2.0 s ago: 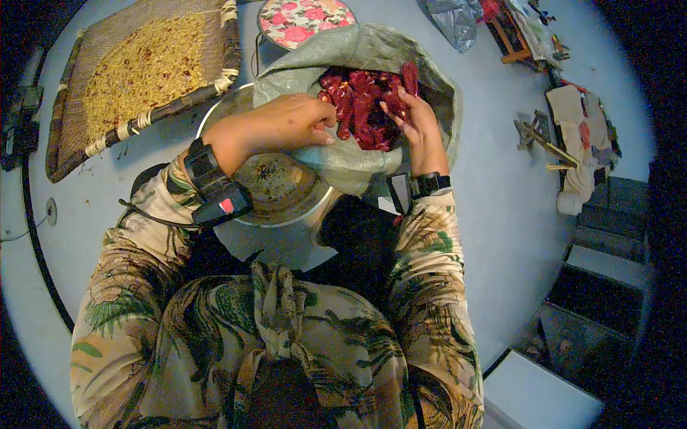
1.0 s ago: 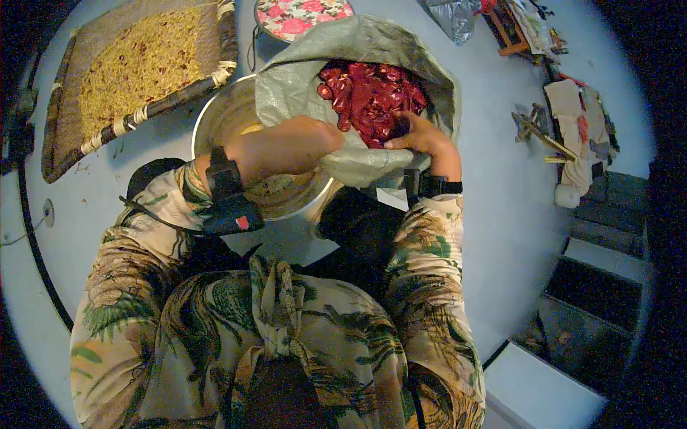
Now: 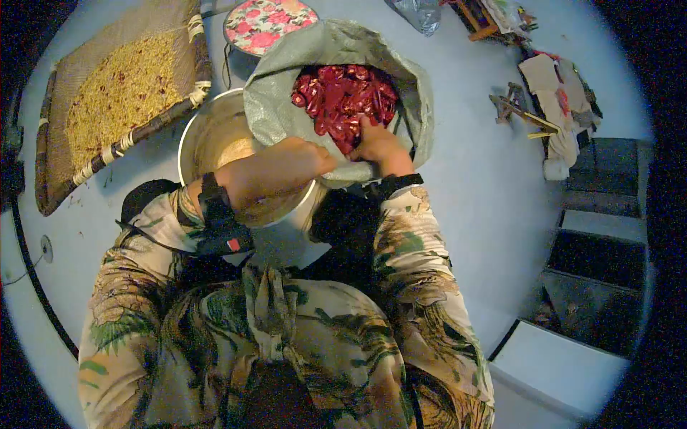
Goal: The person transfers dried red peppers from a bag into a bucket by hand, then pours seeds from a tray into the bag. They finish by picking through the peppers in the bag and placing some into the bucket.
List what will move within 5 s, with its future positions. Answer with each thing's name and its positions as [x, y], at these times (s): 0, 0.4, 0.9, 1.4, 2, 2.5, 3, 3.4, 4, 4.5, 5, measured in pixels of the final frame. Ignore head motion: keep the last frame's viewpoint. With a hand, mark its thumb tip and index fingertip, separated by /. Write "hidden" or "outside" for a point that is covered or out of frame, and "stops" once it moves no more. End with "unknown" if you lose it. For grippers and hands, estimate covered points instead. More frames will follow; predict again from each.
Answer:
green woven sack: [338, 100] [342, 99] [341, 102] [340, 99] [339, 101] [339, 100] [337, 98] [341, 86] [336, 85] [339, 98] [341, 101]
left hand: [318, 172]/[323, 168] [315, 171]/[324, 168] [314, 170]/[321, 165] [313, 169]/[324, 162] [315, 174]/[326, 157] [318, 166]/[326, 145] [271, 89]/[260, 65] [277, 25]/[278, 31] [268, 22]/[276, 26] [267, 38]/[260, 39] [270, 56]/[257, 35]
right hand: [353, 160]/[365, 116] [348, 141]/[357, 121] [391, 94]/[394, 87] [390, 96]/[394, 79] [384, 97]/[389, 83] [385, 97]/[387, 88] [328, 91]/[324, 78] [311, 72]/[320, 70] [330, 83]/[327, 74] [386, 112]/[378, 100] [370, 109]/[373, 98]

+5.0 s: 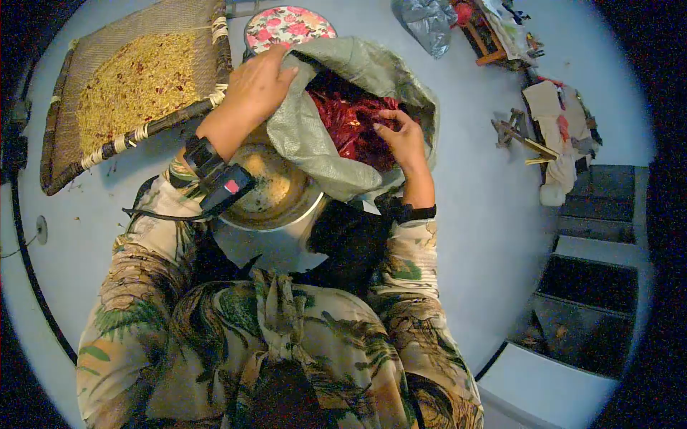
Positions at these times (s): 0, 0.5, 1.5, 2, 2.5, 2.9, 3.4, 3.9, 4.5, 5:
dried red pepper: [386, 118] [368, 106] [356, 109] [352, 106] [351, 108] [354, 108] [353, 110] [352, 109] [360, 107] [357, 107]
left hand: [294, 69]/[283, 47] [345, 107]/[346, 86] [348, 114]/[345, 103] [344, 103]/[339, 94] [344, 103]/[339, 95] [347, 109]/[346, 102] [346, 115]/[340, 107] [348, 112]/[338, 108] [321, 135]/[308, 133] [293, 146]/[287, 142]
right hand: [378, 127]/[382, 117] [374, 128]/[374, 121] [363, 114]/[352, 111] [363, 112]/[365, 106] [357, 115]/[355, 115] [358, 115]/[357, 113] [354, 117]/[355, 118] [357, 114]/[355, 117] [370, 109]/[367, 111] [367, 110]/[365, 112]

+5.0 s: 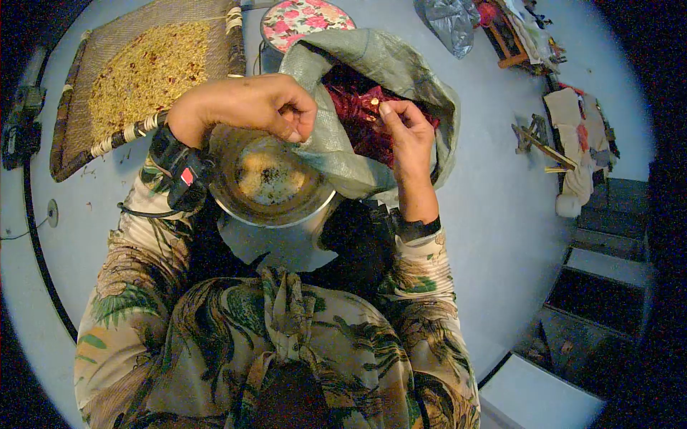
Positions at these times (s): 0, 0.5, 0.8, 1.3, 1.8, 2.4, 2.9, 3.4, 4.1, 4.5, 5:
dried red pepper: [372, 103] [365, 105] [361, 105] [358, 106] [359, 103] stops
left hand: [300, 142]/[295, 138] [354, 106]/[339, 102] [350, 107]/[337, 102] [345, 103]/[338, 105] [351, 107]/[339, 104] [352, 99]/[348, 98] [357, 105]/[349, 100] [360, 105]/[350, 101] [358, 106]/[347, 102] [354, 110]/[341, 108] [355, 98]/[351, 106]
right hand: [382, 107]/[381, 108] [373, 111]/[375, 111] [368, 114]/[372, 113] [367, 110]/[369, 111] [363, 113]/[368, 112] [371, 109]/[373, 111] [368, 111]/[373, 109] [371, 108]/[374, 109] [369, 111]/[371, 110] [367, 110]/[369, 109] [374, 105]/[375, 106]

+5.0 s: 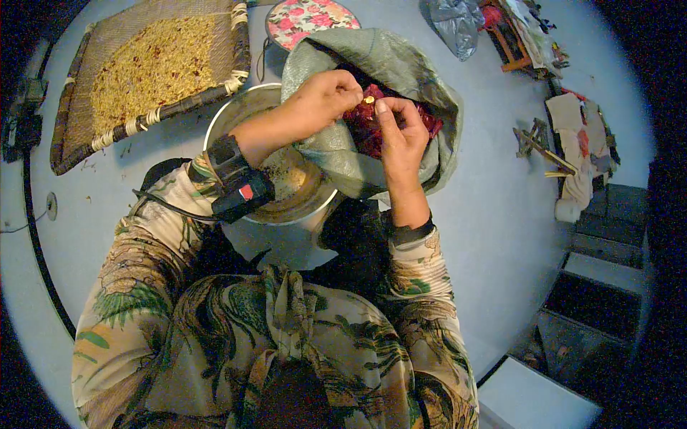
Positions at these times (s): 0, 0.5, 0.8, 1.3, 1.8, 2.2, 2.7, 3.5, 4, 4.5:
dried red pepper: [369, 101] [369, 96] [367, 97] [365, 97] [349, 71] [364, 101] [400, 108] hidden hidden hidden
left hand: [361, 97]/[357, 104] [358, 97]/[352, 97] [359, 103]/[351, 97] [355, 93]/[347, 89] [338, 68]/[332, 65] [351, 90]/[348, 87] [303, 146]/[316, 133] [288, 92]/[272, 76] [278, 73]/[278, 61] [336, 114]/[357, 84]
right hand: [380, 104]/[380, 105] [369, 110]/[373, 103] [368, 107]/[376, 106] [381, 109]/[381, 111] [311, 168]/[309, 156] [358, 115]/[377, 89] [386, 107]/[401, 94] [339, 91]/[343, 76] [353, 96]/[345, 84] [389, 91]/[389, 80]

